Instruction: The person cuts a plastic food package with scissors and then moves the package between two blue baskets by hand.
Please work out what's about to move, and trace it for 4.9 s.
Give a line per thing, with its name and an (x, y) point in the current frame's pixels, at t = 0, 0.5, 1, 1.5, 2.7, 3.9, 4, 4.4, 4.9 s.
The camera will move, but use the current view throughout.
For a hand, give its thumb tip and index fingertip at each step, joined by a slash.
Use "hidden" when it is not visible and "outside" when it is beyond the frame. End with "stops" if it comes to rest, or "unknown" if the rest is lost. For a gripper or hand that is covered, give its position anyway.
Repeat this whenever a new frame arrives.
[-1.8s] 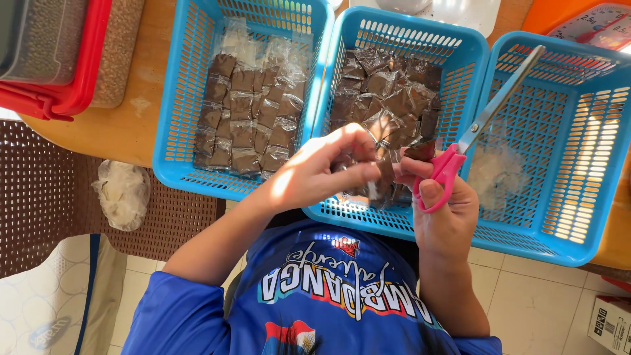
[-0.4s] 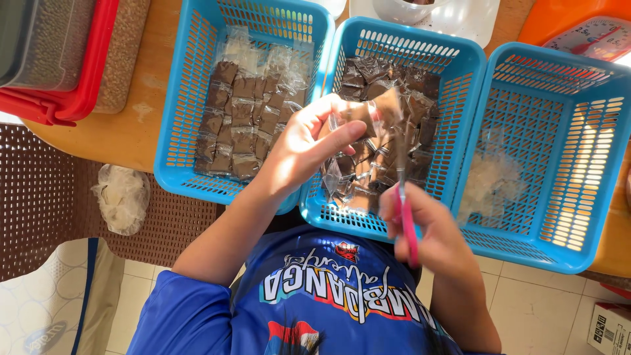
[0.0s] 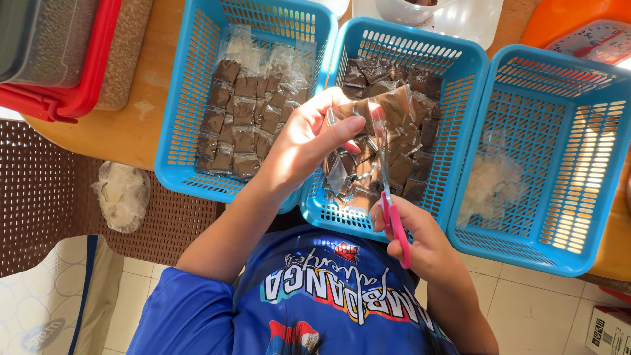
pink-handled scissors: (387, 195) (390, 183) (390, 184) (389, 184) (446, 171) (413, 197) (398, 202) (396, 183) (396, 181)
plastic strip of brown sachets: (369, 114) (374, 124) (373, 124) (360, 128) (395, 162) (371, 109) (367, 104) (377, 122) (379, 126)
left hand: (365, 123)/(361, 123) (372, 128)/(360, 134) (370, 128)/(358, 136) (375, 132)/(367, 136) (396, 161)/(399, 158) (357, 127)/(352, 125) (360, 116)/(357, 112) (378, 131)/(372, 131) (379, 133)/(372, 133)
right hand: (386, 248)/(372, 223) (386, 225)/(381, 225) (387, 221)/(385, 230) (381, 219)/(386, 229) (410, 208)/(396, 183) (413, 281)/(388, 225) (401, 277)/(385, 232) (394, 238)/(386, 224) (393, 230)/(385, 226)

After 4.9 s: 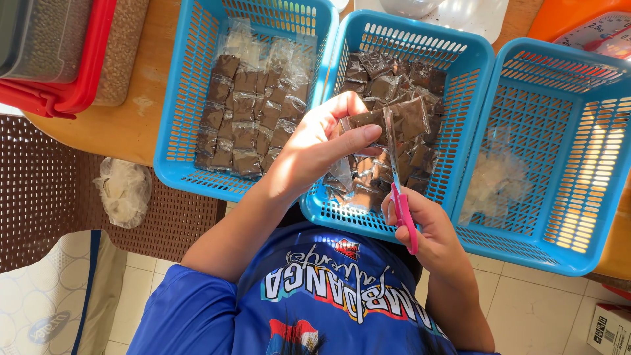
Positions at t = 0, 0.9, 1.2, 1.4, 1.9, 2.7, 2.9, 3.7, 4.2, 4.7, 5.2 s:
pink-handled scissors: (396, 179) (392, 179) (394, 180) (394, 178) (438, 176) (476, 164) (457, 166) (391, 183) (392, 180) stops
plastic strip of brown sachets: (380, 123) (375, 122) (365, 128) (364, 128) (371, 138) (397, 162) (379, 133) (377, 125) (379, 124) (379, 124) (369, 129)
left hand: (379, 131)/(372, 131) (378, 128)/(371, 129) (386, 136)/(378, 135) (385, 134)/(381, 134) (381, 147)/(380, 137) (381, 165)/(380, 157) (378, 146)/(372, 140) (381, 133)/(379, 133) (380, 128)/(377, 131) (373, 130)/(371, 129) (378, 133)/(374, 133)
right hand: (393, 229)/(385, 225) (390, 219)/(393, 229) (391, 219)/(395, 229) (390, 218)/(395, 228) (417, 221)/(403, 211) (432, 199)/(418, 171) (415, 212)/(409, 201) (389, 234)/(382, 222) (388, 227)/(383, 223) (386, 221)/(388, 228) (388, 219)/(389, 227)

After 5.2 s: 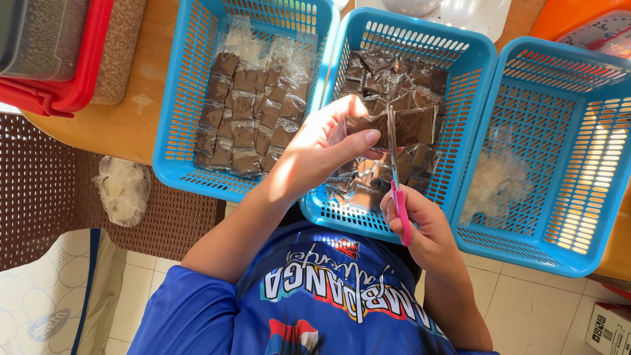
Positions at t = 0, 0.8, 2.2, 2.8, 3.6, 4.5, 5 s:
pink-handled scissors: (395, 177) (447, 170) (388, 192) (389, 180) (390, 181) (443, 172) (564, 169)
plastic strip of brown sachets: (371, 128) (400, 154) (387, 104) (393, 119) (392, 119) (384, 157) (520, 153)
left hand: (381, 133)/(376, 133) (397, 164)/(401, 156) (358, 114)/(352, 113) (371, 121)/(366, 125) (372, 125)/(367, 129) (396, 153)/(394, 151) (254, 106)/(246, 88)
right hand: (390, 219)/(390, 227) (412, 205)/(404, 177) (385, 251)/(376, 223) (383, 224)/(384, 221) (383, 218)/(388, 226) (407, 209)/(396, 181) (538, 174)/(535, 166)

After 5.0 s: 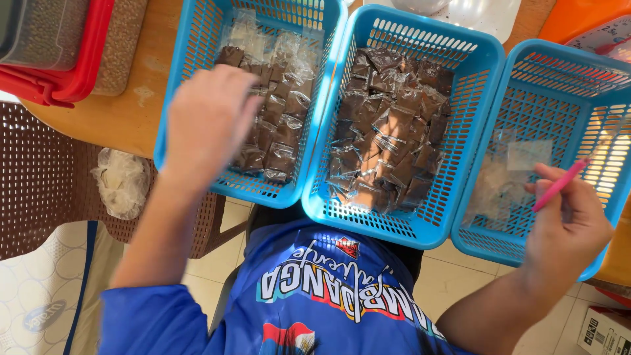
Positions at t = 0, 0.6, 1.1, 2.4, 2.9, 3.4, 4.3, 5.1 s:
pink-handled scissors: (572, 173) (538, 155) (561, 167) (444, 163) (398, 193) (399, 184) stops
plastic strip of brown sachets: (230, 59) (217, 104) (239, 91) (377, 128) (379, 102) (376, 130) (375, 133) (364, 137)
left hand: (260, 100)/(254, 82) (214, 107)/(220, 100) (251, 109)/(243, 94) (382, 143)/(377, 135) (376, 117)/(377, 106) (382, 127)/(370, 121) (382, 132)/(369, 128) (381, 136)/(367, 132)
right hand: (546, 177)/(542, 169) (529, 186)/(525, 189) (532, 188)/(523, 196) (405, 213)/(409, 202) (403, 267)/(382, 229) (398, 243)/(389, 224) (396, 235)/(392, 228) (389, 225)/(396, 233)

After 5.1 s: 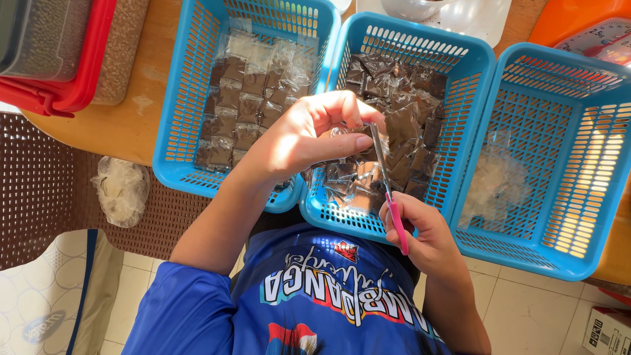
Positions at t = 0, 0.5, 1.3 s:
pink-handled scissors: (387, 191) (408, 183) (470, 168)
plastic strip of brown sachets: (353, 146) (363, 153) (375, 159)
left hand: (371, 144)/(357, 141) (381, 154)/(368, 148) (383, 162)/(387, 154)
right hand: (382, 231)/(390, 238) (393, 226)/(392, 229) (428, 203)/(417, 174)

